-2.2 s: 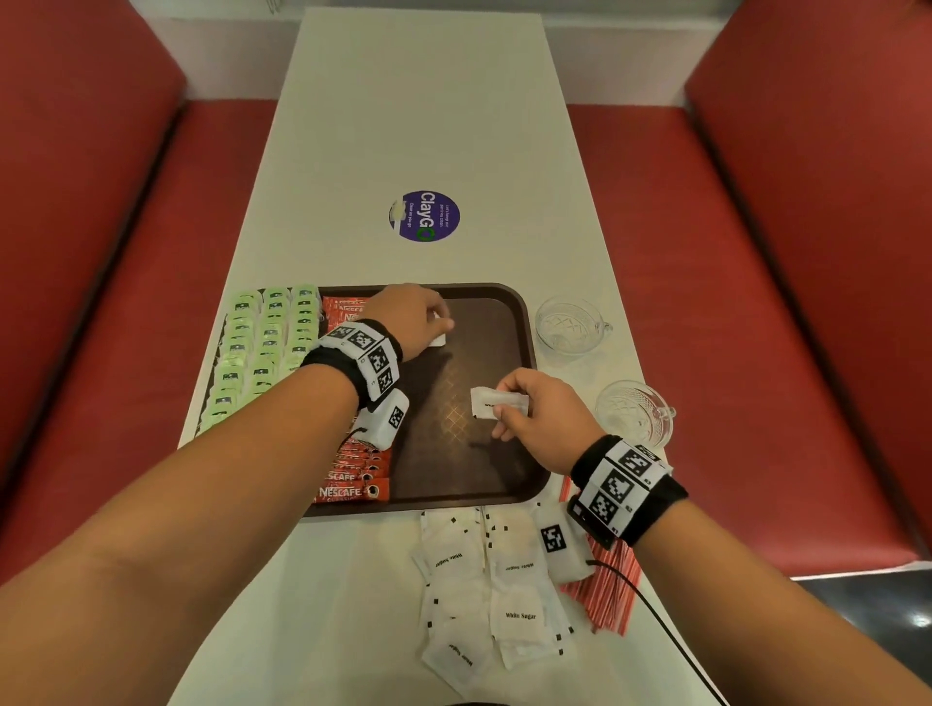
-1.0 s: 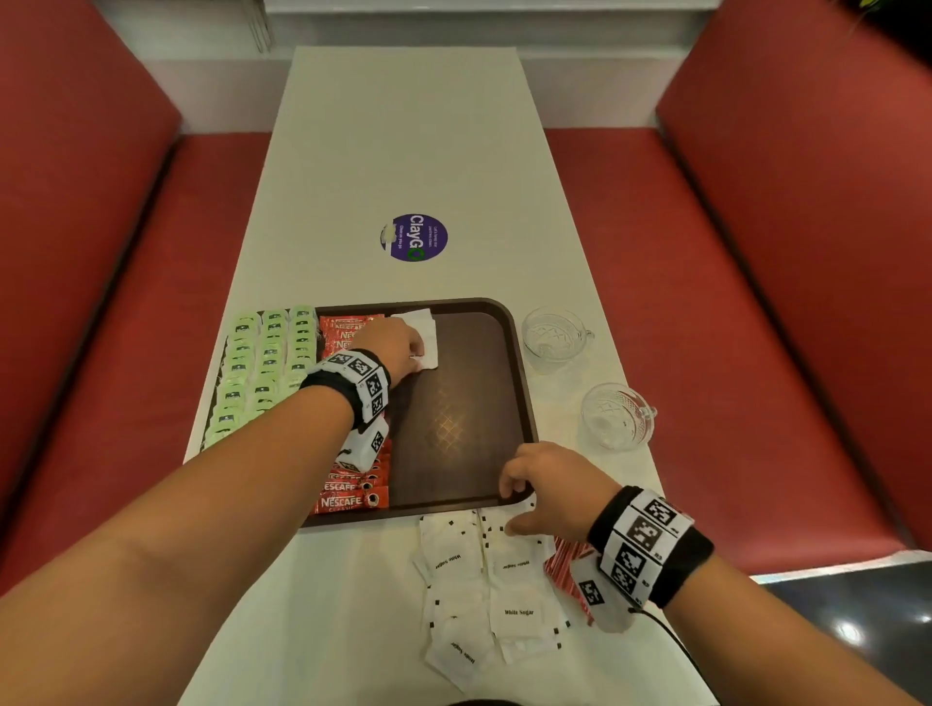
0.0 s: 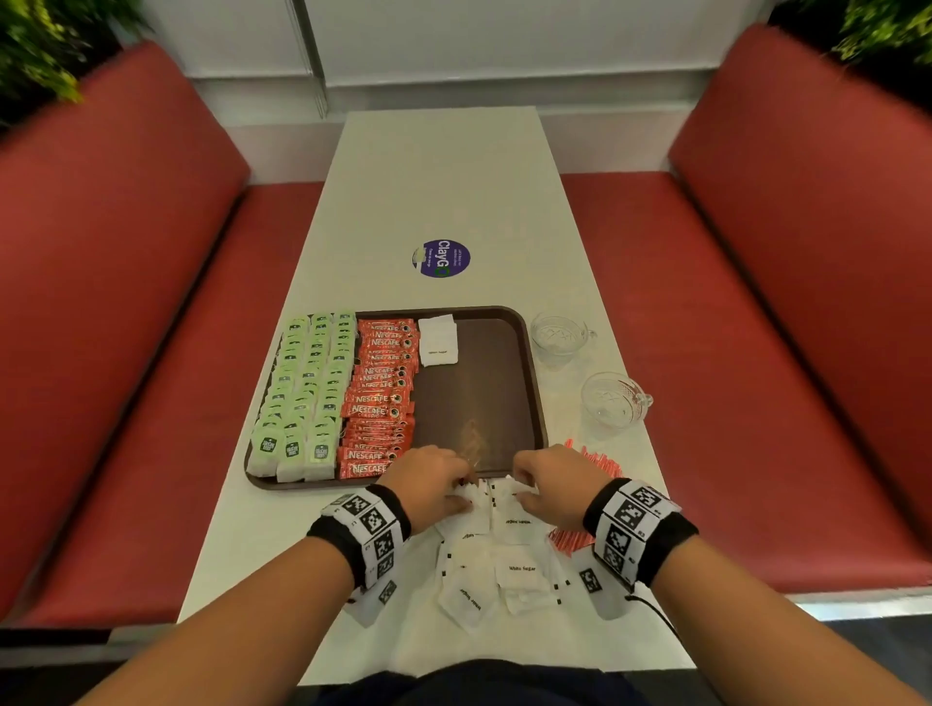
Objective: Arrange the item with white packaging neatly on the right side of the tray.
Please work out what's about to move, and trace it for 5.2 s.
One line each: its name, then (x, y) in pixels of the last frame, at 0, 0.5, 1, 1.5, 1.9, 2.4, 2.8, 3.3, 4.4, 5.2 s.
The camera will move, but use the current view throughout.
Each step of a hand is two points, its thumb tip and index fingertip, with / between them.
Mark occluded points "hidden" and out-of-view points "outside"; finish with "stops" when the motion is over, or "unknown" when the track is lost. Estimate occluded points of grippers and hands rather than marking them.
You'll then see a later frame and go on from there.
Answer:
white sugar packet: (469, 496) (457, 428) (449, 391) (443, 358) (445, 358) hidden hidden hidden hidden hidden
white sugar packet: (508, 492) (509, 431) (500, 393) (499, 392) (490, 390) (484, 378) (439, 367) stops
white sugar packet: hidden (457, 506) (457, 506) (457, 506) (457, 506) (457, 506) (457, 506) (457, 506) (457, 495) (466, 417)
white sugar packet: hidden hidden hidden hidden hidden hidden (511, 489) (511, 489) (513, 491) (507, 421)
left hand: (476, 500)/(475, 478) (448, 431)/(452, 421) (436, 396)/(441, 386) (432, 358)/(425, 341) (434, 355)/(439, 350) (477, 366)/(478, 364) (432, 355)/(428, 356) (447, 363)/(446, 357) (464, 493)/(466, 483) (452, 412)/(458, 411)
right hand: (520, 492)/(525, 489) (491, 450)/(491, 434) (486, 396)/(482, 391) (489, 387)/(495, 390) (496, 384)/(490, 365) (491, 378)/(491, 365) (496, 435)/(494, 419) (507, 501)/(515, 477) (514, 492)/(524, 491) (483, 424)/(482, 419)

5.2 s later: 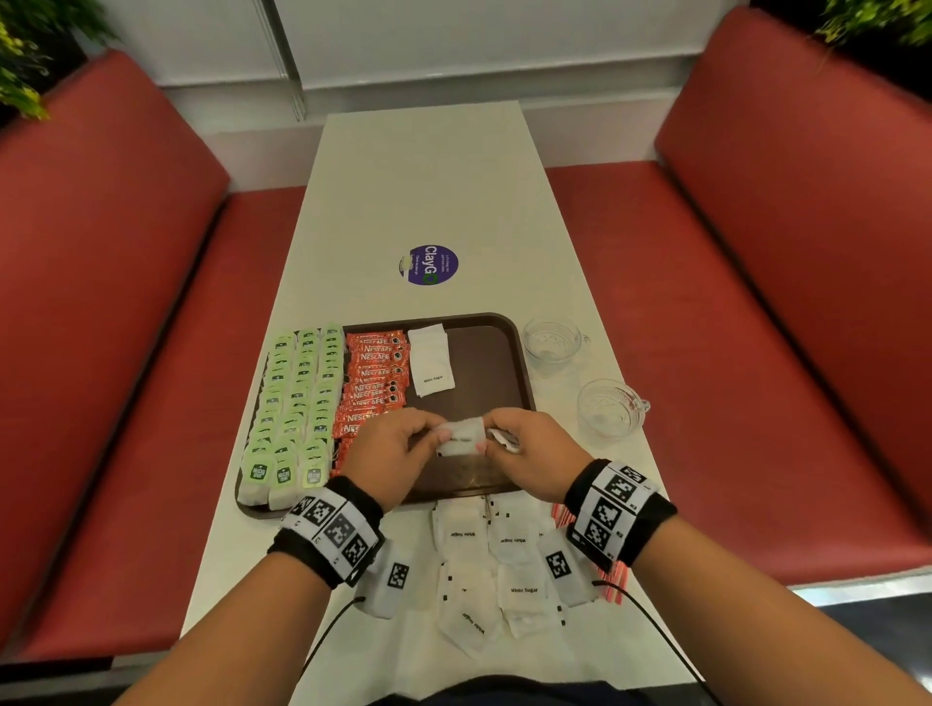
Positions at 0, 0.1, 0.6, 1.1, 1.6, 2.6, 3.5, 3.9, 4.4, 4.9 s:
white sugar packet: (460, 437) (441, 406) (434, 383) (438, 383) hidden hidden hidden hidden hidden hidden
white sugar packet: (502, 438) (507, 430) (510, 417) (493, 416) (484, 392) (438, 396) (434, 398) (434, 398) (434, 398) hidden
white sugar packet: hidden hidden hidden hidden hidden (459, 512) (476, 520) (464, 490) (461, 457) (432, 409)
white sugar packet: hidden hidden hidden hidden hidden (511, 509) (512, 507) (515, 506) (499, 458) (497, 433)
left hand: (445, 432)/(451, 431) (427, 402)/(431, 400) (427, 376)/(415, 374) (437, 385)/(435, 368) (479, 391)/(481, 384) (432, 386)/(431, 385) (479, 541)/(479, 512) (467, 491)/(474, 478) (471, 468)/(461, 462) (425, 402)/(423, 398)
right hand: (478, 443)/(477, 437) (486, 435)/(487, 418) (507, 421)/(520, 425) (501, 408)/(502, 410) (494, 390)/(493, 387) (510, 532)/(510, 501) (532, 508)/(523, 502) (529, 505)/(523, 499) (476, 470)/(481, 466) (492, 432)/(504, 437)

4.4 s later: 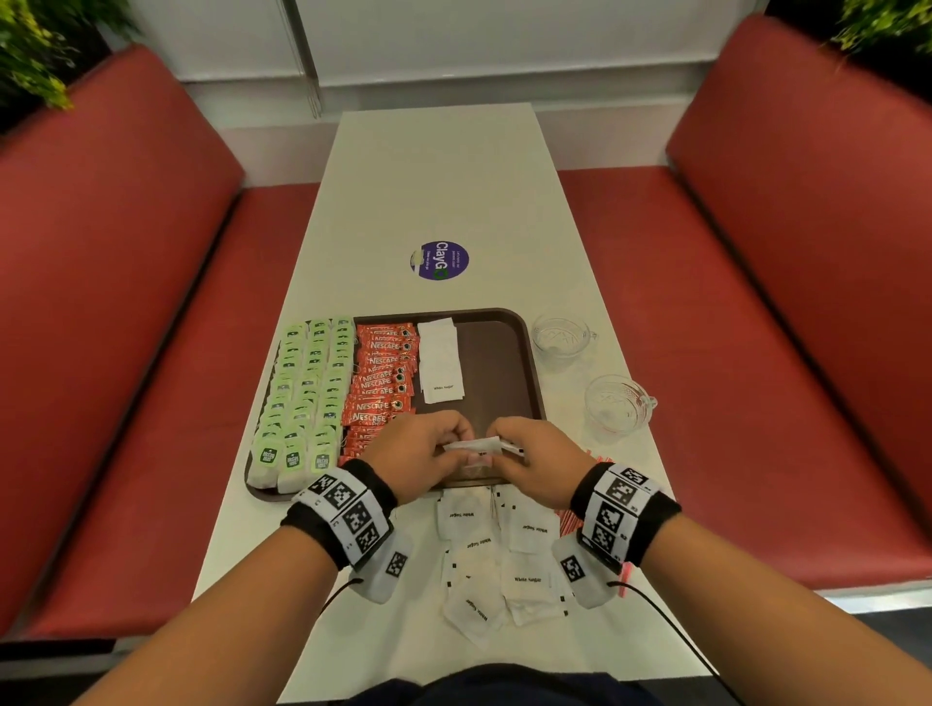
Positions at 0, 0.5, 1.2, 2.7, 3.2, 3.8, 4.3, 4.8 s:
white sugar packet: (469, 445) (440, 400) (452, 400) hidden hidden hidden hidden hidden
white sugar packet: (507, 447) (505, 422) (516, 425) (440, 408) stops
white sugar packet: hidden hidden hidden (467, 505) (467, 505) (467, 505) (472, 506) (474, 466)
white sugar packet: hidden hidden hidden hidden hidden (526, 508) (526, 499) (515, 469)
left hand: (478, 456)/(469, 450) (433, 393)/(431, 389) (472, 378)/(449, 368) (432, 395)/(428, 391) (449, 391)/(435, 385) (476, 518)/(479, 482) (475, 500)/(467, 498) (481, 471)/(471, 473)
right hand: (483, 458)/(488, 454) (500, 421)/(512, 427) (508, 422)/(518, 430) (522, 525)/(530, 490) (528, 524)/(535, 506) (529, 511)/(517, 491) (536, 494)/(528, 493) (481, 469)/(497, 480)

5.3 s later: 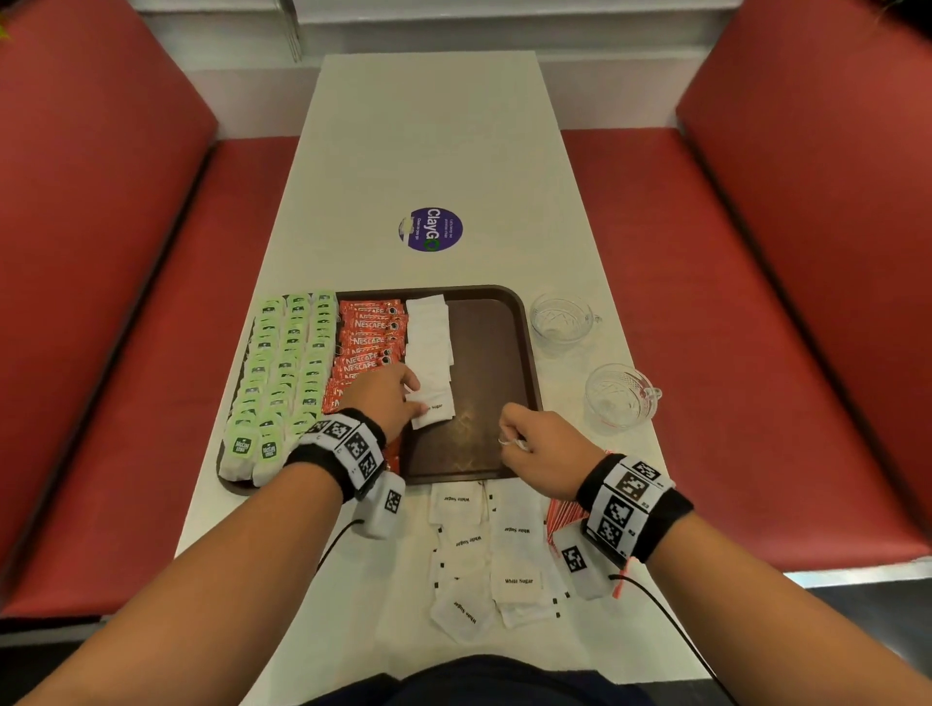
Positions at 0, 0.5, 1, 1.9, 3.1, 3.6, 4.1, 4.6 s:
white sugar packet: (514, 443) (496, 445) (492, 435) (434, 414) (430, 422) hidden hidden hidden
white sugar packet: (456, 502) (456, 502) (456, 502) (456, 502) (464, 511) (446, 459) (447, 452) (431, 433)
white sugar packet: hidden hidden (510, 498) (510, 498) (504, 510) (502, 472) (487, 458) (491, 437)
left hand: (425, 404)/(415, 388) (439, 402)/(439, 390) (483, 424)/(484, 413) (430, 408)/(426, 393) (459, 504)/(465, 499) (441, 457)/(443, 455) (449, 461)/(452, 451) (425, 434)/(413, 408)
right hand: (507, 446)/(515, 444) (498, 447)/(506, 447) (498, 424)/(489, 402) (505, 530)/(508, 494) (515, 539)/(513, 526) (501, 474)/(510, 468) (460, 458)/(470, 459) (490, 441)/(500, 445)

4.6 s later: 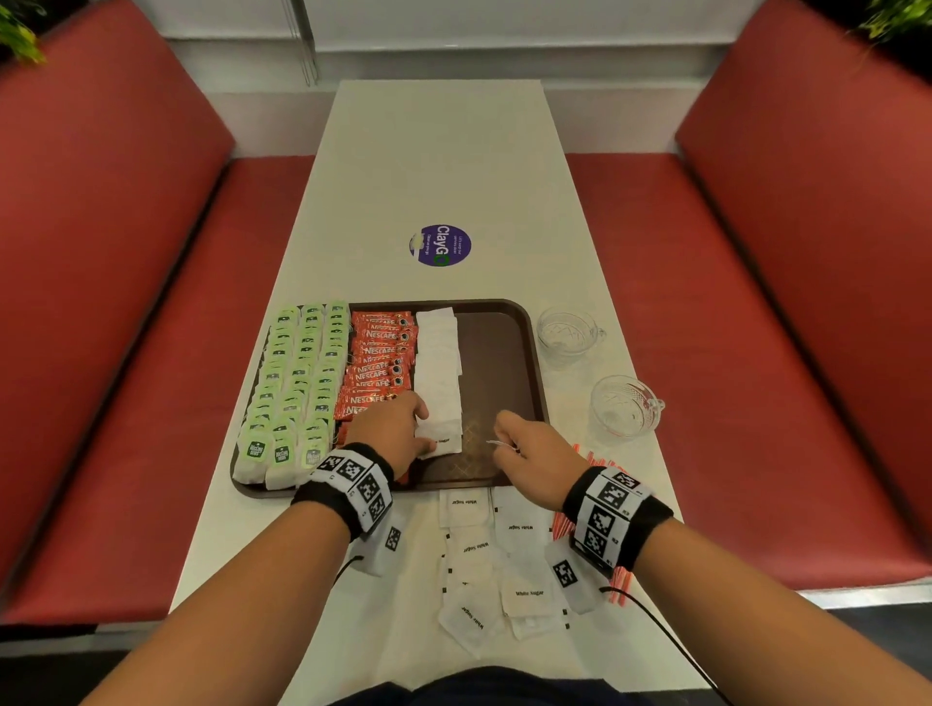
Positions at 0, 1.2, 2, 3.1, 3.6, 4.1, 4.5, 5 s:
white sugar packet: (501, 443) (439, 451) (450, 455) hidden hidden hidden hidden hidden
white sugar packet: (465, 507) (465, 507) (465, 507) (474, 503) (468, 457) (456, 445) (445, 465) (441, 461)
white sugar packet: hidden hidden (510, 507) (516, 515) (523, 471) (493, 446) (514, 433) (492, 426)
left hand: (434, 441)/(423, 416) (434, 438)/(431, 435) (468, 456)/(464, 449) (474, 477)/(476, 481) (442, 450)/(455, 450) (457, 447)/(459, 445) (445, 456)/(441, 450) (477, 419)/(468, 415)
right hand: (498, 448)/(509, 451) (506, 494)/(513, 476) (514, 523)/(510, 497) (523, 536)/(520, 530) (523, 469)/(519, 475) (470, 454)/(471, 450) (513, 440)/(515, 430) (489, 416)/(494, 410)

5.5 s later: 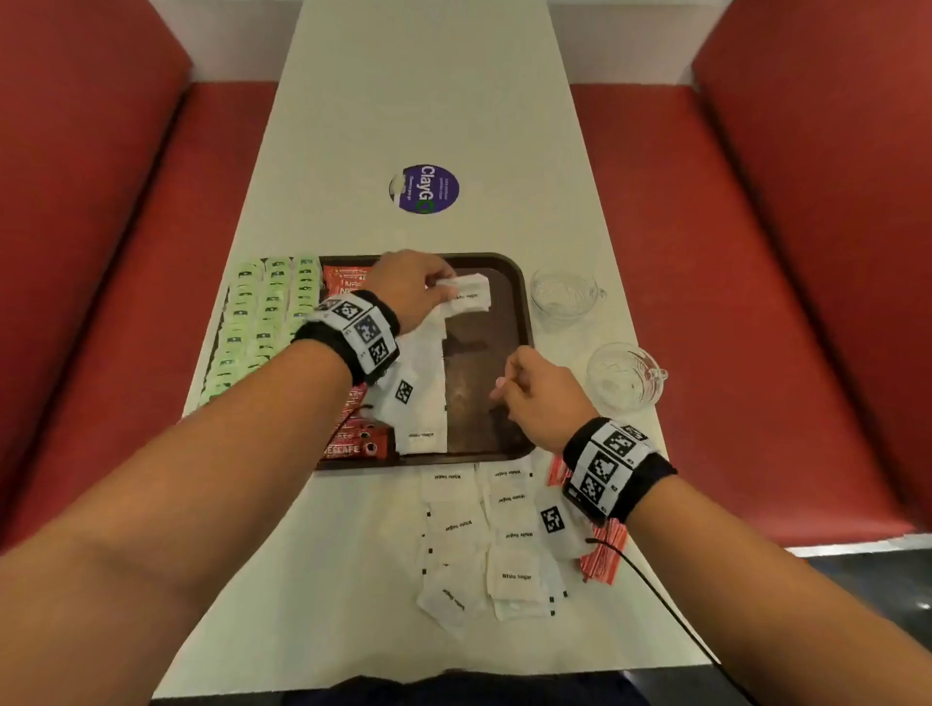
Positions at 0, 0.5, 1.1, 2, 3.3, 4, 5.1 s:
white sugar packet: (449, 480) (449, 480) (449, 480) (459, 495) (463, 394) (460, 284) (463, 276)
white sugar packet: (507, 477) (507, 477) (507, 477) (499, 488) (493, 399) (499, 369) (479, 306)
left hand: (454, 284)/(451, 280) (449, 271)/(448, 269) (478, 275)/(472, 262) (450, 496)/(471, 463) (461, 392)/(463, 388) (449, 270)/(451, 265) (472, 299)/(471, 294)
right hand: (500, 377)/(508, 384) (488, 448)/(490, 453) (490, 448)/(490, 452) (509, 508)/(499, 487) (467, 396)/(479, 410) (492, 365)/(498, 370) (488, 358)/(498, 339)

